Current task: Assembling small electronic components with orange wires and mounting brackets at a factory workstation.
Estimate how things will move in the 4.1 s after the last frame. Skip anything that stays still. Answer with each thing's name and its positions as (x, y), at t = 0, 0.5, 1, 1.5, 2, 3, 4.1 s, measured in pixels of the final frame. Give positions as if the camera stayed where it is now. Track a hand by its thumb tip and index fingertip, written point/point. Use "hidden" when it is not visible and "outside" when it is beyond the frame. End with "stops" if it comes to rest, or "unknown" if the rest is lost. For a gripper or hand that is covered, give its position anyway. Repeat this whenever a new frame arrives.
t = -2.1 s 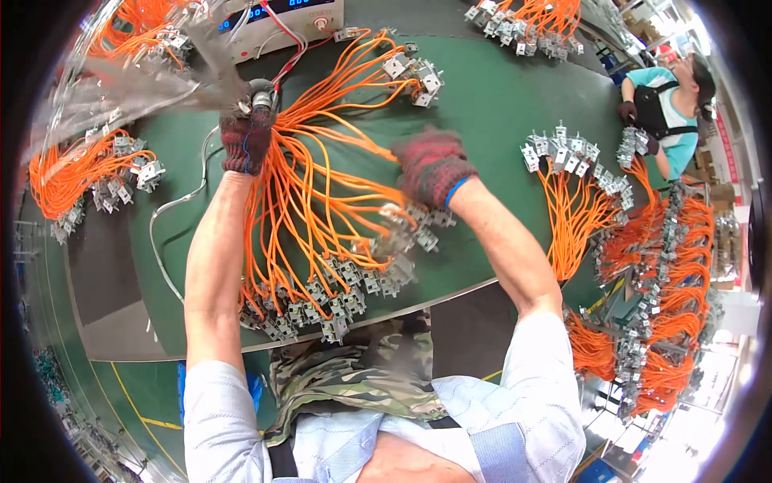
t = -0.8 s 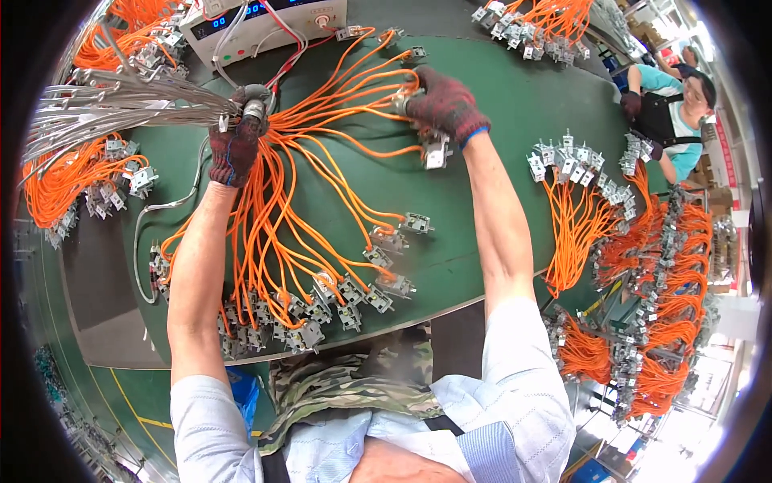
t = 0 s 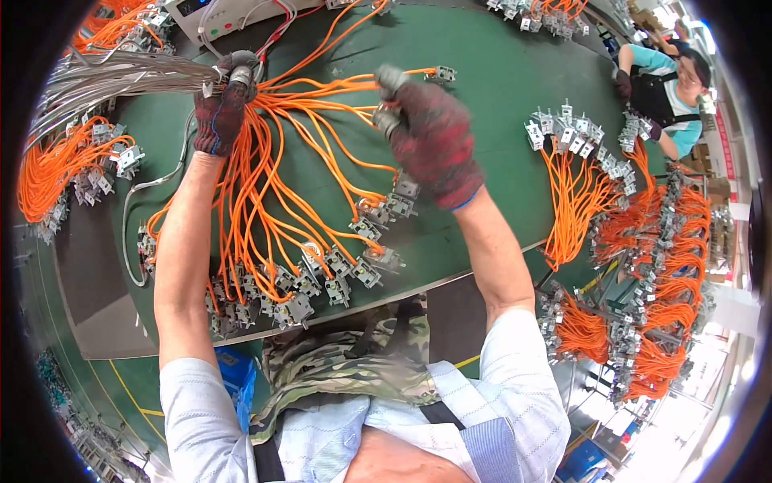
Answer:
bundle of orange wires with metal brackets: (263, 142) (260, 146) (264, 141) (264, 136) (268, 159) (289, 135) (253, 136)
left hand: (243, 69)/(252, 58) (238, 74)/(246, 63) (240, 69)/(249, 60) (245, 75)/(252, 62) (240, 96)/(249, 90) (299, 134)/(283, 107) (403, 70)/(391, 74)
right hand: (389, 113)/(383, 77) (426, 100)/(416, 75) (403, 115)/(398, 94) (444, 108)/(437, 97) (346, 23)/(340, 5) (388, 65)/(390, 48) (403, 65)/(397, 63)

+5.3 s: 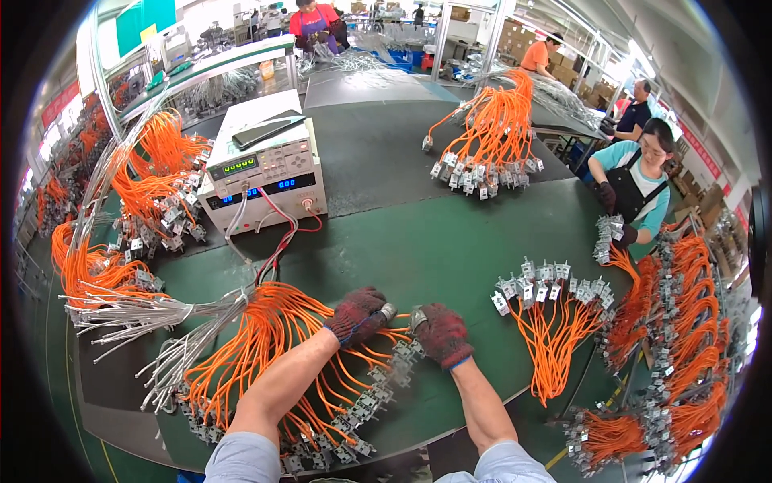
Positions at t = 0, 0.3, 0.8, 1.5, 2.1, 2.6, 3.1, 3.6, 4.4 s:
bundle of orange wires with metal brackets: (277, 324) (278, 325) (316, 310) (260, 346) (260, 346) (260, 346) (270, 331) stops
test probe with grey cable: (178, 389) (178, 389) (178, 389) (179, 373) (195, 400) (364, 413) (465, 294) (446, 300) (451, 313)
left hand: (391, 310)/(384, 313) (395, 321)/(386, 319) (282, 369)/(289, 357) (168, 387)/(165, 375) (177, 403)/(179, 392) (338, 400)/(353, 387) (406, 330)/(406, 308) (403, 326)/(403, 310) (404, 324)/(403, 310)
right hand: (417, 317)/(419, 315) (422, 327)/(426, 325) (441, 313)/(444, 310) (446, 315)/(461, 292) (241, 429)/(199, 413) (367, 425)/(343, 408) (475, 286)/(481, 277) (448, 288)/(451, 286) (447, 305)/(456, 298)

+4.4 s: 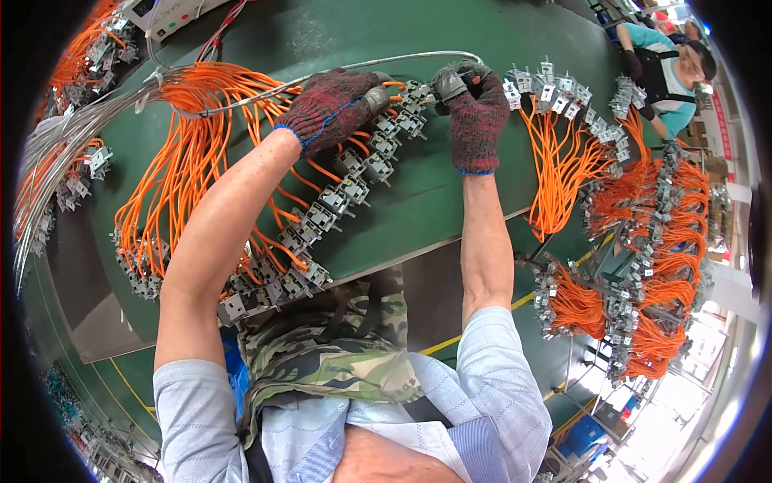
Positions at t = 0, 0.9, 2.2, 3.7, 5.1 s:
test probe with grey cable: (446, 89) (445, 102) (425, 125) (414, 152) (375, 180)
right hand: (445, 74)/(457, 70) (436, 93)/(451, 91) (410, 118)/(427, 108) (400, 138)/(418, 131) (368, 165)/(387, 153)

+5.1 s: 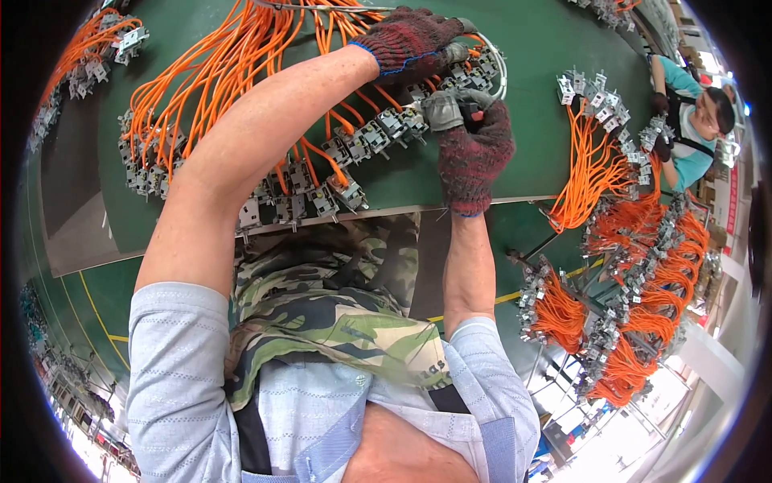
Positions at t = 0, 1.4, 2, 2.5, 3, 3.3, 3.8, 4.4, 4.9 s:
bundle of orange wires with metal brackets: (259, 42) (260, 63) (263, 46) (264, 40) (254, 46) (245, 51) (245, 59) stops
test probe with grey cable: (454, 110) (431, 121) (430, 92) (430, 117) (420, 106) (410, 102) (432, 121) (414, 146) (397, 147)
left hand: (458, 57)/(470, 34) (278, 219)/(246, 188) (263, 172)/(269, 147) (265, 189)/(281, 159) (288, 210)/(275, 167) (293, 198)/(258, 150) (342, 189)/(323, 155) (337, 176)/(323, 149) (339, 179)/(326, 150)
right hand: (439, 99)/(457, 96) (410, 114)/(431, 106) (408, 93)/(425, 78) (425, 110)/(445, 103) (401, 96)/(420, 95) (387, 91)/(408, 90) (437, 122)/(453, 112) (430, 147)/(437, 138) (379, 143)/(398, 132)

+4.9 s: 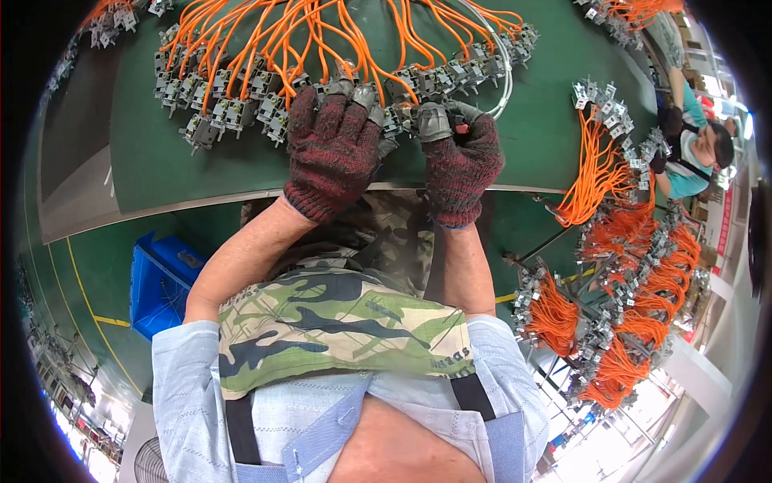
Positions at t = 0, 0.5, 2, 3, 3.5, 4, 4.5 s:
bundle of orange wires with metal brackets: (302, 22) (302, 22) (302, 22) (303, 2) (319, 1) (310, 8) (297, 15)
test probe with grey cable: (444, 120) (441, 121) (419, 107) (432, 97) (454, 88) (445, 106) (422, 112)
left hand: (381, 145)/(375, 113) (379, 145)/(374, 116) (359, 126)/(349, 58) (349, 79)/(343, 59) (345, 104)/(348, 80) (375, 126)/(354, 90) (367, 122)/(354, 92)
right hand: (429, 113)/(445, 107) (428, 112)/(446, 112) (402, 103)/(425, 86) (415, 90)/(430, 73) (437, 81)/(451, 67) (434, 102)/(451, 85) (409, 109)/(424, 94)

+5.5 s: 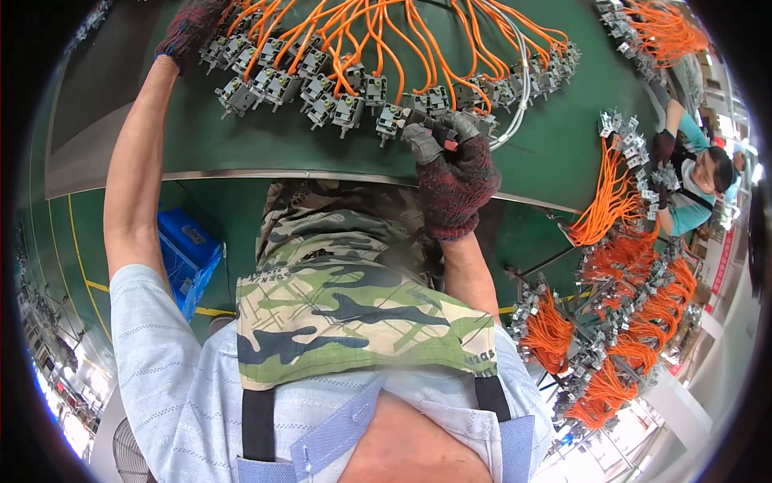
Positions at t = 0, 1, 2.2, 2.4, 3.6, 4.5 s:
bundle of orange wires with metal brackets: (362, 18) (360, 11) (458, 20) (453, 20) (465, 4) (434, 12)
test probe with grey cable: (439, 132) (432, 112) (558, 144) (554, 142) (530, 111) (529, 156)
left hand: outside outside (363, 26)/(321, 6) (356, 27)/(317, 6) (480, 79)/(485, 74) (495, 94)/(504, 72)
right hand: (414, 135)/(436, 116) (419, 112)/(437, 94) (564, 141)/(570, 134) (560, 139)/(565, 133) (530, 122)/(536, 103) (528, 159)/(543, 147)

